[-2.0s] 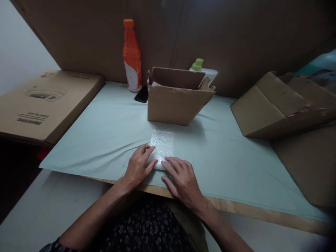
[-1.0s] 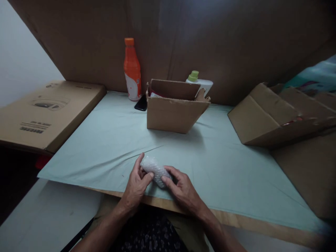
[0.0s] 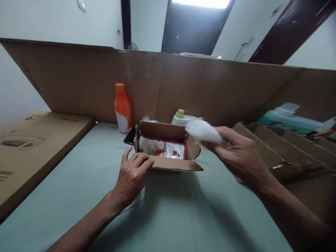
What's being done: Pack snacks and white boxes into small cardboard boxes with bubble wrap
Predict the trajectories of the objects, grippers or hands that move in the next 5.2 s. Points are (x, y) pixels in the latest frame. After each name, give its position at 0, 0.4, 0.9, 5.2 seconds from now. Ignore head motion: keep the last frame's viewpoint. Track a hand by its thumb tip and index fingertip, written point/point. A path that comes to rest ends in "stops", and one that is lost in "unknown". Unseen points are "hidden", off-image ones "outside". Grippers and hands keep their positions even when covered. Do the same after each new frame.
small cardboard box with white and red snack pack: (166, 150) (165, 150) (38, 112) (38, 112)
bubble wrap sheet: (204, 132) (158, 152) hidden hidden
left hand: (146, 165)/(154, 163) (146, 158)/(153, 154) (137, 157)/(125, 138) (106, 215)/(112, 199)
right hand: (203, 140)/(202, 132) (157, 151)/(163, 158) (199, 150)/(199, 145) unknown

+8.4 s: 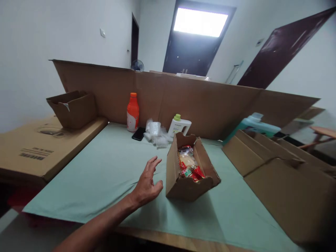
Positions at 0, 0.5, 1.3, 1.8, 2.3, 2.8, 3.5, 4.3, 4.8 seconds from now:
small cardboard box with red and yellow snack bag: (189, 170) (190, 172) (164, 151) (163, 151) (161, 150) (162, 147) (163, 137) stops
bubble wrap sheet: hidden hidden hidden (161, 129) (198, 181) (185, 187) (184, 184) (150, 197) (150, 195)
left hand: (158, 183)/(162, 161) (169, 156)/(171, 142) (143, 162)/(141, 155) (142, 165)/(141, 159) (142, 164)/(140, 156) (144, 159)/(144, 150) (166, 178)/(161, 171) (144, 170)/(146, 159) (143, 199)/(149, 193)

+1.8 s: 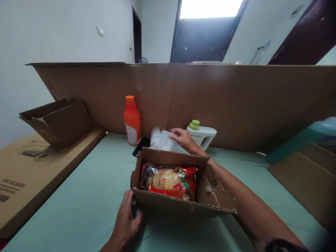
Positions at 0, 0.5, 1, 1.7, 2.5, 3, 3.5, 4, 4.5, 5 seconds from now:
small cardboard box with red and yellow snack bag: (173, 185) (169, 187) (171, 181) (172, 164) stops
bubble wrap sheet: (169, 141) outside outside outside outside outside outside outside outside outside
left hand: (141, 205)/(140, 193) (141, 207)/(138, 189) (144, 195)/(144, 179) (181, 237)/(172, 217) (143, 222)/(146, 198) outside outside outside outside/(141, 249) outside/(128, 238)
right hand: (170, 133)/(173, 134) outside (189, 203)/(189, 189) outside/(227, 229) outside outside outside outside outside outside

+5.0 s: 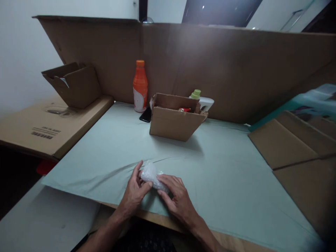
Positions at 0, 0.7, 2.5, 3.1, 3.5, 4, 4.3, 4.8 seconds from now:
small cardboard box with red and yellow snack bag: (176, 118) (176, 118) (180, 117) (181, 119) (157, 125) (165, 148) (161, 148) (156, 148)
bubble wrap sheet: (153, 176) (184, 162) hidden hidden (175, 127) stops
left hand: (151, 181)/(143, 162) (174, 143)/(171, 120) (162, 119)/(168, 117) (165, 124)/(159, 112) (136, 144)/(126, 128) (138, 161)/(135, 148) unknown
right hand: (162, 189)/(157, 178) (189, 170)/(184, 159) unknown

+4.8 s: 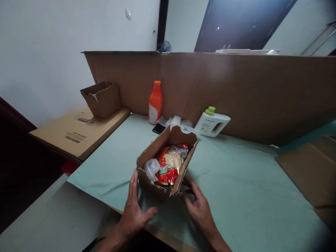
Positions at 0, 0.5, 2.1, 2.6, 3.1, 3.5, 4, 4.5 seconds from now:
small cardboard box with red and yellow snack bag: (167, 162) (183, 155) (122, 106) (119, 106) (116, 105) stops
small cardboard box with white product box: (327, 220) (327, 220) (327, 220) (327, 220) (327, 220) (327, 220) (327, 220) (262, 195)
left hand: (153, 202)/(135, 173) (167, 188)/(151, 157) (117, 124)/(105, 110) unknown
right hand: (182, 190)/(182, 175) (198, 162)/(202, 151) (135, 111)/(140, 103) unknown

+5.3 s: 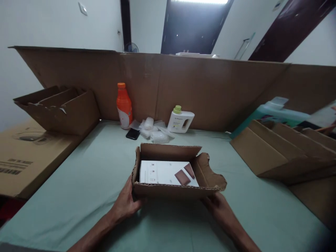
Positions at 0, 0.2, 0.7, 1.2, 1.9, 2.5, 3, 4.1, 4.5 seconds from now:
small cardboard box with white product box: (173, 175) (167, 167) (159, 155) (159, 154) (153, 152) (151, 149) stops
bubble wrap sheet: hidden hidden hidden hidden (195, 195) (197, 195) (193, 189) (182, 218) (180, 218)
left hand: (144, 195)/(140, 168) (141, 184)/(142, 166) (133, 170)/(134, 162) (133, 170)/(135, 160) (134, 166)/(133, 159) (125, 167)/(123, 156) (151, 220)/(154, 207) (159, 240)/(157, 202) (144, 247)/(161, 232)
right hand: (200, 190)/(199, 190) (186, 183)/(185, 185) unknown

